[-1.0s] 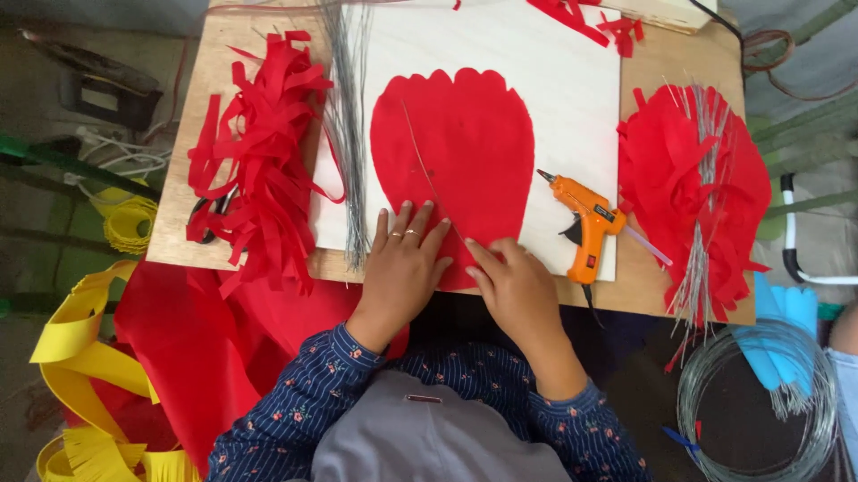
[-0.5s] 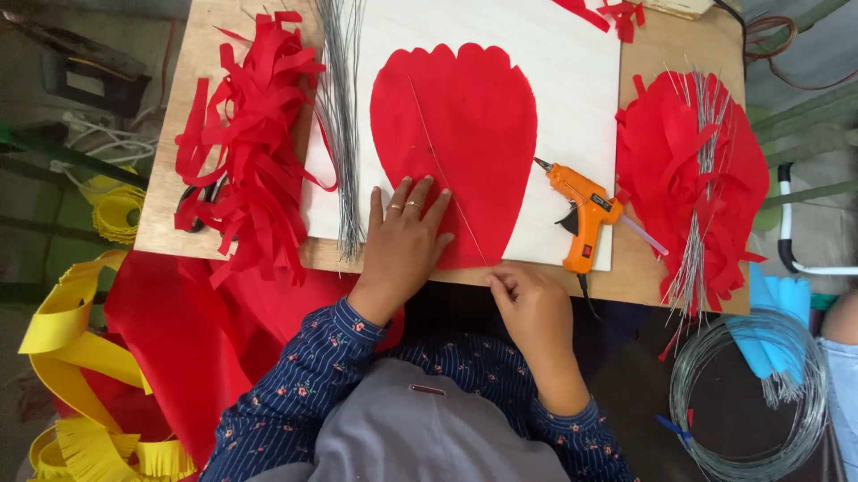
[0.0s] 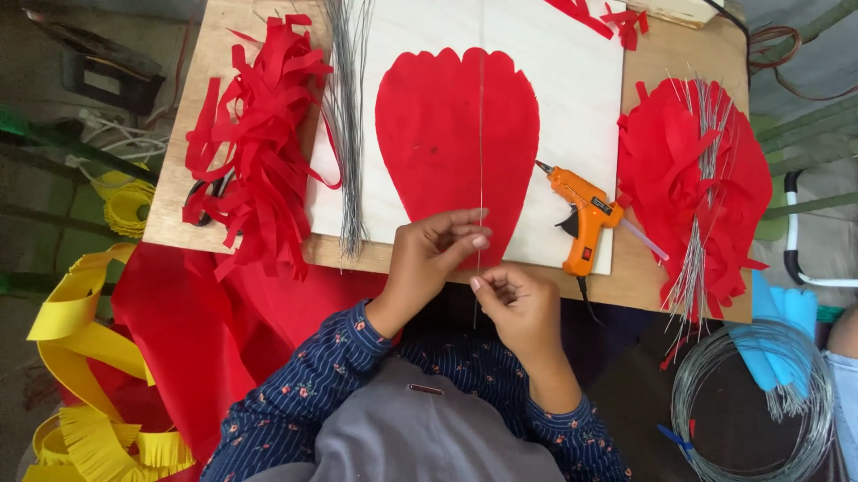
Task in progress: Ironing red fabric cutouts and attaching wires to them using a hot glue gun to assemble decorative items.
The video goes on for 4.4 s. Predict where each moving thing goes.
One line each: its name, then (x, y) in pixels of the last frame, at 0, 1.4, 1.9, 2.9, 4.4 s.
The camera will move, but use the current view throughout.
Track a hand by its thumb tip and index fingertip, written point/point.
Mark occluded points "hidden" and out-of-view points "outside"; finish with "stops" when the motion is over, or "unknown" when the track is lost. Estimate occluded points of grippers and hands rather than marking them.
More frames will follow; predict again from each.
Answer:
thin silver wire: (481, 171) (478, 164) (481, 169) (492, 161) (488, 123)
left hand: (486, 243)/(486, 212) (490, 151)/(488, 145) (494, 121)/(496, 110) (519, 67)/(523, 67) outside
right hand: (474, 280)/(478, 285) (468, 319)/(464, 324) (471, 328)/(469, 336) (474, 313)/(475, 316) (536, 291)/(538, 254)

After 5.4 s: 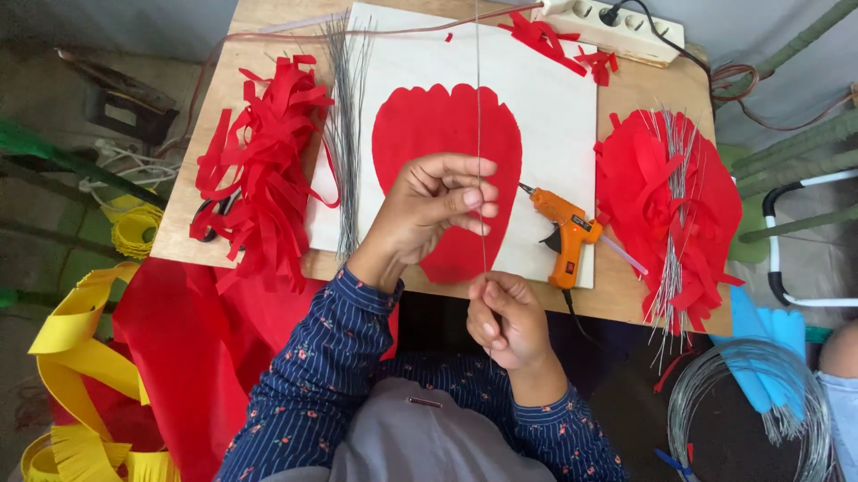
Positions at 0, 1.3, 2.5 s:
thin silver wire: (479, 145) (452, 173) (454, 211)
left hand: (481, 196)/(493, 165) (454, 153)/(452, 123) (459, 124)/(460, 116)
right hand: (488, 284)/(472, 293) (459, 295)/(445, 276) (448, 341)/(436, 340)

